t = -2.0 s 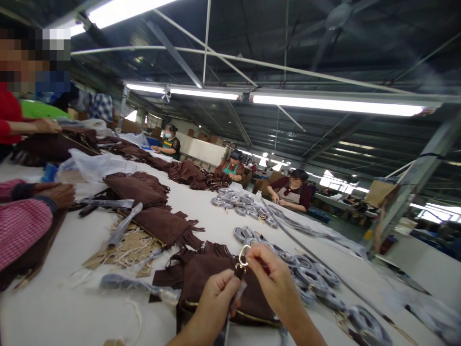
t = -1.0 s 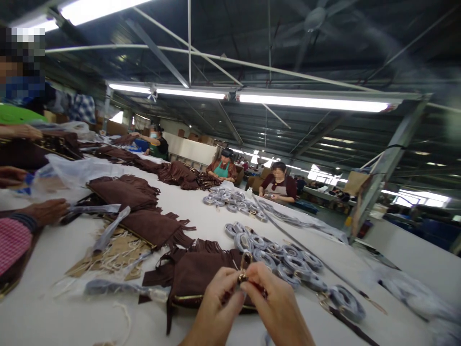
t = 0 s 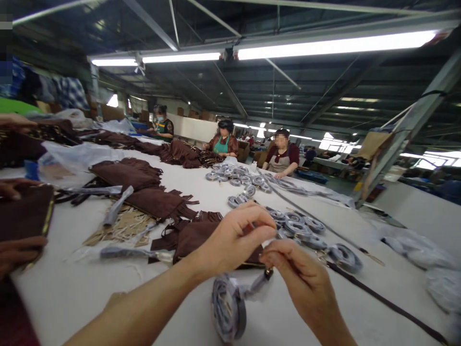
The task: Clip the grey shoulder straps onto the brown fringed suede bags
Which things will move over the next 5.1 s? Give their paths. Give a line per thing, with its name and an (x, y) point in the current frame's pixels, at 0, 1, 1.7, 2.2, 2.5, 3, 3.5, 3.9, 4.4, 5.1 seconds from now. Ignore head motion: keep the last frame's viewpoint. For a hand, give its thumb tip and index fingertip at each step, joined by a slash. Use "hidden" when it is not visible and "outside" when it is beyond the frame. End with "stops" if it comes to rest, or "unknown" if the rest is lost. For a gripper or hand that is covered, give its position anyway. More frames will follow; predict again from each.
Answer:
brown fringed suede bag: (202, 240) (218, 253) (220, 250) (218, 250) (219, 251) (221, 251) (219, 248) (214, 246) stops
coiled grey shoulder strap: (229, 308) (239, 288) (217, 291) (218, 291) (218, 293) (221, 297) (221, 294) (219, 293) (221, 285) (225, 290)
left hand: (270, 235)/(273, 236) (200, 237)/(203, 237) (188, 246)/(195, 247) (195, 251)/(198, 249) (196, 253)/(200, 250) (196, 250)/(200, 250) (195, 247)/(198, 251) (206, 255)/(207, 258) (208, 253)/(211, 252) (206, 243)/(206, 243)
right hand: (269, 255)/(265, 262) (202, 254)/(205, 263) (194, 247)/(199, 257) (197, 249)/(203, 259) (206, 264)/(209, 270) (210, 266)/(211, 272) (207, 255)/(205, 259) (216, 227)/(217, 232) (223, 229)/(219, 234) (214, 235)/(214, 244)

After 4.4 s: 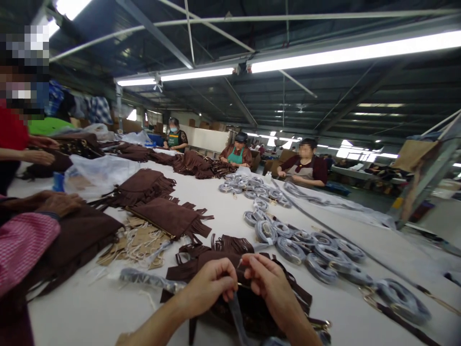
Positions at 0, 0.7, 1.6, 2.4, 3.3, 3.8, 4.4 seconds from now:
coiled grey shoulder strap: (252, 334) (259, 343) (249, 339) (249, 340) (251, 344) (253, 344) outside
left hand: (233, 286)/(235, 285) (230, 272)/(229, 272) (224, 263)/(226, 272) (226, 265)/(227, 273) (228, 269)/(232, 279) (225, 275)/(229, 283) (226, 270)/(231, 279)
right hand: (249, 256)/(243, 260) (239, 263)/(238, 273) (234, 267)/(231, 274) (234, 269)/(231, 276) (235, 271)/(233, 280) (234, 274)/(232, 285) (240, 268)/(235, 275)

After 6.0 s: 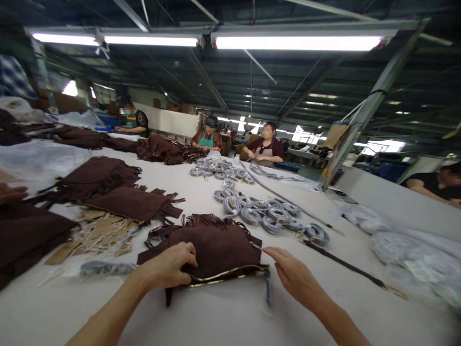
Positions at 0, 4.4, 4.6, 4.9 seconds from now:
left hand: (185, 279)/(195, 276) (120, 289)/(132, 263) (127, 241)/(135, 229) (193, 257)/(200, 255)

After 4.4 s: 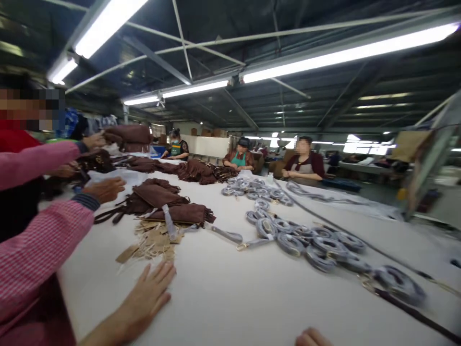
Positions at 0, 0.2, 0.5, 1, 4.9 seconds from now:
stacked brown fringed suede bags: (155, 195) (155, 195) (155, 195) (155, 195) (168, 197)
left hand: (168, 290)/(177, 270) (174, 248)/(180, 239) (229, 276)/(235, 275) (232, 281)/(239, 277) (168, 197)/(166, 196)

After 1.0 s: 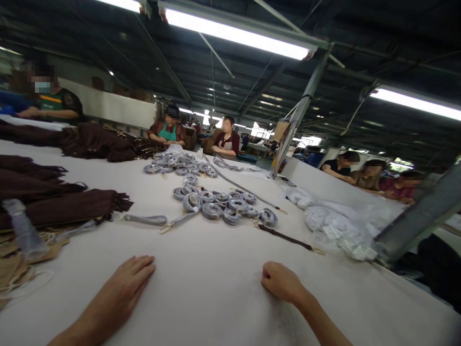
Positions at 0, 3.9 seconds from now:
stacked brown fringed suede bags: (29, 180) outside
left hand: (145, 280)/(156, 269) (11, 192)/(5, 191)

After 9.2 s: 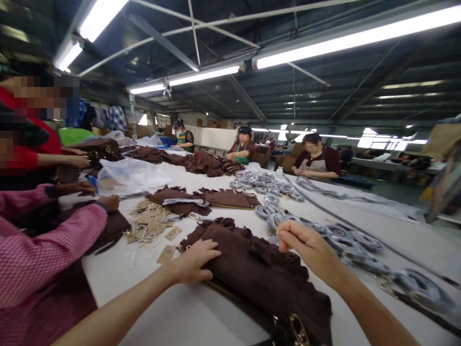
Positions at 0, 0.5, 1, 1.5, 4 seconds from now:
stacked brown fringed suede bags: (256, 279) (248, 267) stops
left hand: (214, 275)/(224, 257) (262, 305)/(266, 304) outside outside (340, 260)/(333, 283)
right hand: (277, 234)/(277, 245) (273, 311)/(277, 333) (329, 338)/(316, 335) outside/(323, 345) (363, 280)/(360, 301)

